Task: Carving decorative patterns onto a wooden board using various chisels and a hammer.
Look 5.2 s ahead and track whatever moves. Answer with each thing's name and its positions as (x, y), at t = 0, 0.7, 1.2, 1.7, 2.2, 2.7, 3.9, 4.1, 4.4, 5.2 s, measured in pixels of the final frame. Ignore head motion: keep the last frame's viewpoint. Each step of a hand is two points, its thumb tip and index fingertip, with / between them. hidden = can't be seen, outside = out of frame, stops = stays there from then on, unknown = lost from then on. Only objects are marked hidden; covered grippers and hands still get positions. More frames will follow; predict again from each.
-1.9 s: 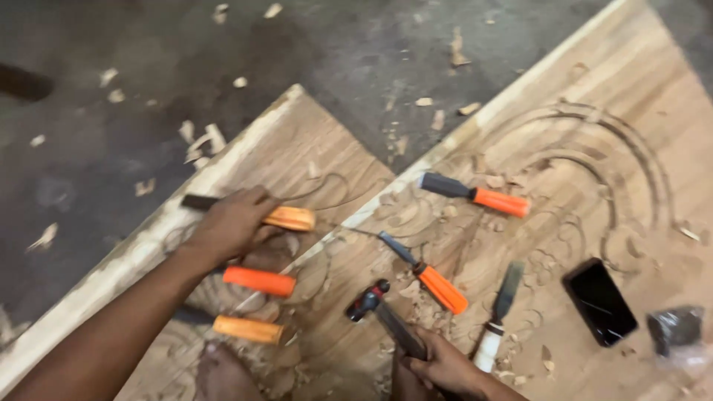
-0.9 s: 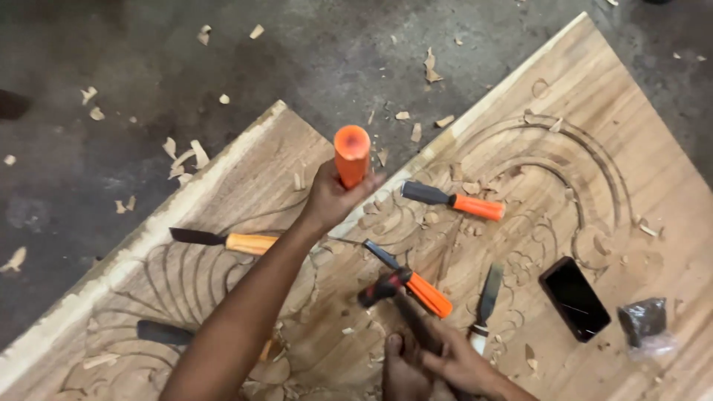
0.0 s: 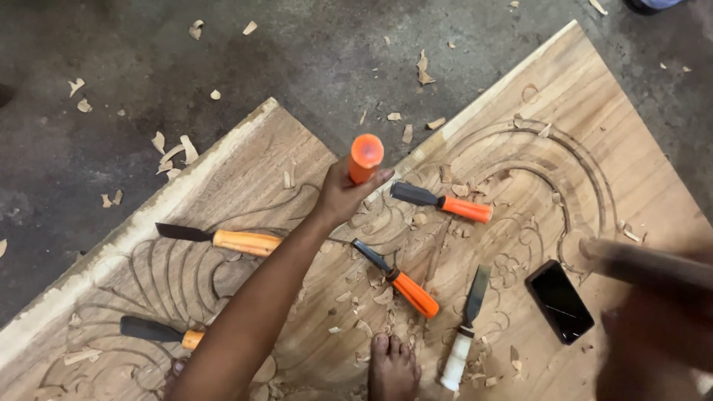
red and black ball-peen hammer: (663, 271) (539, 221) (655, 245) (569, 203) (521, 216) (549, 226) (538, 226) (540, 229) (569, 233) (483, 226)
long chisel with smooth orange handle: (363, 165) (415, 179) (412, 135) (381, 170) (424, 168) (360, 152) (397, 195) (338, 159) (365, 168) (386, 176)
left hand: (389, 175)/(382, 169) (431, 196)/(423, 175) (435, 151)/(418, 139) (402, 180)/(397, 161) (427, 174)/(423, 159) (397, 160)/(376, 159) (400, 193)/(396, 180) (376, 165)/(362, 159) (401, 179)/(384, 181) (401, 201)/(399, 164)
right hand: (389, 328)/(402, 314) (490, 254)/(503, 243) (571, 243)/(590, 229) (401, 314)/(409, 303) (480, 253)/(490, 246) (495, 257)/(505, 249) (490, 258)/(500, 249) (495, 258)/(508, 248) (502, 267)/(509, 256) (474, 254)/(482, 241)

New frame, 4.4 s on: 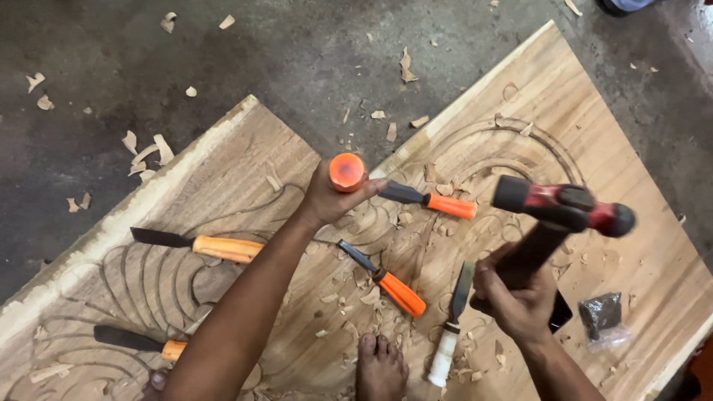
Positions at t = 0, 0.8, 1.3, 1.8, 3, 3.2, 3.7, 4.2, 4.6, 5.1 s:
red and black ball-peen hammer: (541, 241) (461, 235) (506, 230) (650, 245) (421, 174) (448, 227) (485, 233) (615, 215) (551, 222) (483, 229)
long chisel with smooth orange handle: (346, 178) (369, 186) (323, 192) (312, 186) (349, 171) (337, 138) (322, 162) (382, 159) (390, 174) (420, 163)
left hand: (382, 188)/(365, 190) (382, 210)/(380, 174) (360, 209)/(355, 199) (340, 181)/(328, 189) (376, 175)/(367, 167) (365, 147)/(359, 151) (349, 152)/(336, 152) (401, 173)/(394, 151) (404, 183)/(398, 160) (429, 175)/(423, 151)
right hand: (480, 274)/(487, 263) (454, 262)/(461, 249) (470, 261)/(480, 255) (416, 319)/(417, 308) (443, 225)/(449, 206) (447, 263)/(454, 250) (462, 270)/(469, 264) (509, 273)/(520, 259) (371, 343)/(378, 333) (459, 267)/(465, 261)

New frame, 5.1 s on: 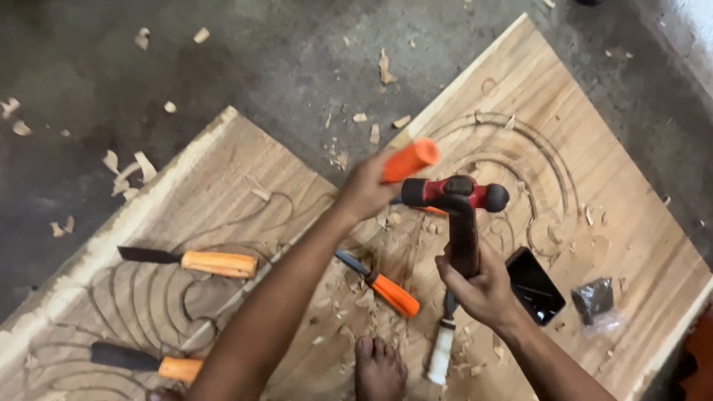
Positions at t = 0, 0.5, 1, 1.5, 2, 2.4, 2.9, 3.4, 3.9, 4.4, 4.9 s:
red and black ball-peen hammer: (461, 228) (486, 229) (643, 266) (430, 198) (505, 224) (515, 220) (671, 296) (471, 215) (490, 241) (493, 235) (644, 301)
long chisel with smooth orange handle: (398, 167) (319, 177) (388, 182) (365, 190) (404, 230) (368, 180) (383, 192) (379, 196) (400, 253) (309, 191) (368, 204)
left hand: (406, 178)/(399, 155) (354, 179)/(342, 189) (405, 196)/(398, 187) (388, 197)/(377, 198) (406, 231)/(405, 208) (396, 191)/(380, 193) (401, 204)/(400, 187) (396, 208)/(397, 188) (409, 271)/(409, 230) (339, 186)/(323, 189) (384, 198)/(372, 205)
right hand: (440, 267)/(446, 261) (451, 270)/(459, 263) (452, 317)/(452, 303) (436, 261)/(440, 245) (465, 264)/(475, 257) (470, 264)/(479, 258) (374, 340)/(381, 325) (470, 245)/(480, 242) (460, 276)/(468, 272) (458, 276)/(467, 269) (519, 245)/(525, 238)

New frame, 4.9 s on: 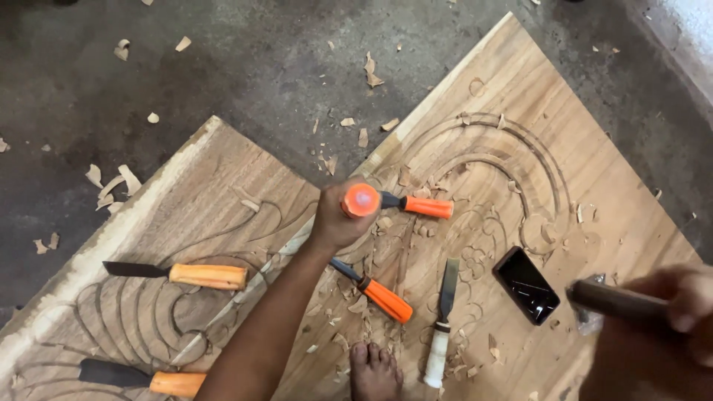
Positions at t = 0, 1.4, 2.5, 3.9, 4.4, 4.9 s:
red and black ball-peen hammer: (635, 306) (371, 369) (349, 377) stops
long chisel with smooth orange handle: (359, 203) (195, 257) (63, 355) outside outside (3, 388)
yellow-handled gouge with wide grey blade: (152, 380) (152, 380) (152, 380) (152, 380) (157, 398) (287, 252)
narrow chisel with ribbed orange handle: (369, 286) (369, 286) (370, 295) (433, 258) stops
short wide chisel with orange handle: (404, 204) (404, 204) (366, 285) (434, 259) stops
left hand: (375, 196)/(363, 204) (226, 280)/(235, 250) (87, 378)/(110, 324) (31, 388)/(32, 354) outside outside/(41, 377)
right hand: (510, 242)/(517, 235) (401, 379)/(386, 359) (379, 307)/(384, 268) (272, 242)/(256, 224) outside/(165, 375) (284, 274)/(298, 244)

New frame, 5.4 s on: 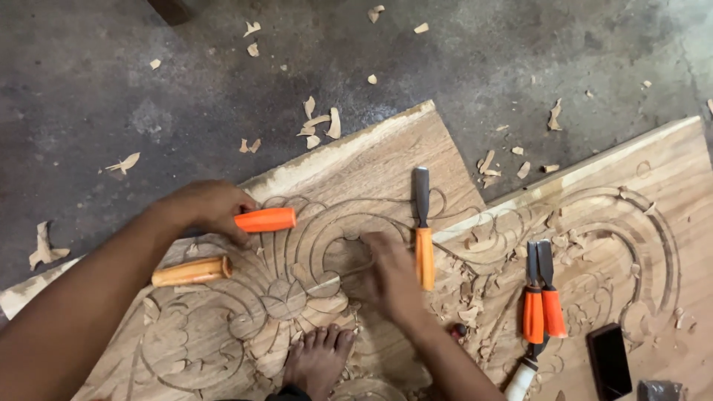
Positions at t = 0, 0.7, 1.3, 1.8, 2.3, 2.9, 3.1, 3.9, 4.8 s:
red and black ball-peen hammer: (457, 333) (457, 333) (457, 333) (457, 333) (457, 333) (489, 361) (483, 342) (330, 160) (311, 144)
long chisel with smooth orange handle: (232, 223) (233, 231) (242, 275) (231, 293) (224, 297) stops
narrow chisel with ribbed orange handle: (533, 292) (533, 292) (533, 292) (542, 286) (444, 325) (297, 214) (299, 215) (302, 214) (296, 226)
left hand: (243, 247)/(247, 221) (335, 348)/(331, 327) (339, 320)/(330, 321) (343, 339)/(341, 323) (436, 332)/(484, 310) (302, 191)/(295, 191) (308, 189)/(303, 190) (321, 195)/(316, 194) (313, 208)/(307, 210)
right hand: (368, 268)/(364, 237) (474, 335)/(457, 316) (530, 357)/(547, 354) (529, 301)/(556, 294) (472, 288)/(458, 273) (482, 375)/(485, 350) (481, 363)/(472, 341) (343, 156)/(332, 148) (319, 176)/(305, 165)

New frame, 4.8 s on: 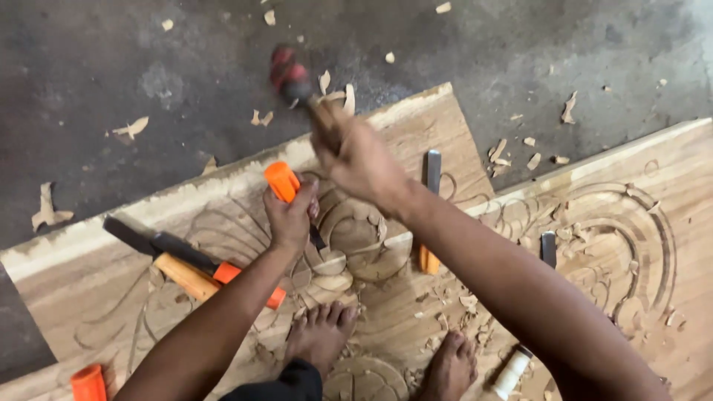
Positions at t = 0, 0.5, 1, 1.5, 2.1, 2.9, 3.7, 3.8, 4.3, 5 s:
red and black ball-peen hammer: (317, 114) (307, 190) (355, 190) (336, 135) (326, 183) (319, 146) (306, 182) (333, 183) (406, 319) (433, 332)
narrow chisel with ribbed orange handle: (294, 200) (282, 234) (288, 203) (301, 198) (292, 236) (280, 223) (287, 244) (290, 242) (353, 236) (472, 268)
left hand: (313, 182)/(306, 185) (297, 211)/(293, 213) (299, 180)/(294, 180) (325, 187)/(319, 194) (317, 221)/(306, 222) (291, 202)/(285, 206) (306, 226)/(306, 242) (307, 219)/(304, 231) (350, 252)/(349, 216) (381, 350)/(403, 340)
right hand: (324, 148)/(309, 136) (337, 194)/(316, 181) (378, 213)/(370, 196) (345, 168)/(335, 162) (354, 195)/(350, 181) (330, 170)/(326, 159) (343, 205)/(324, 190) (357, 207)/(346, 196) (418, 335)/(414, 307) (463, 295)/(468, 273)

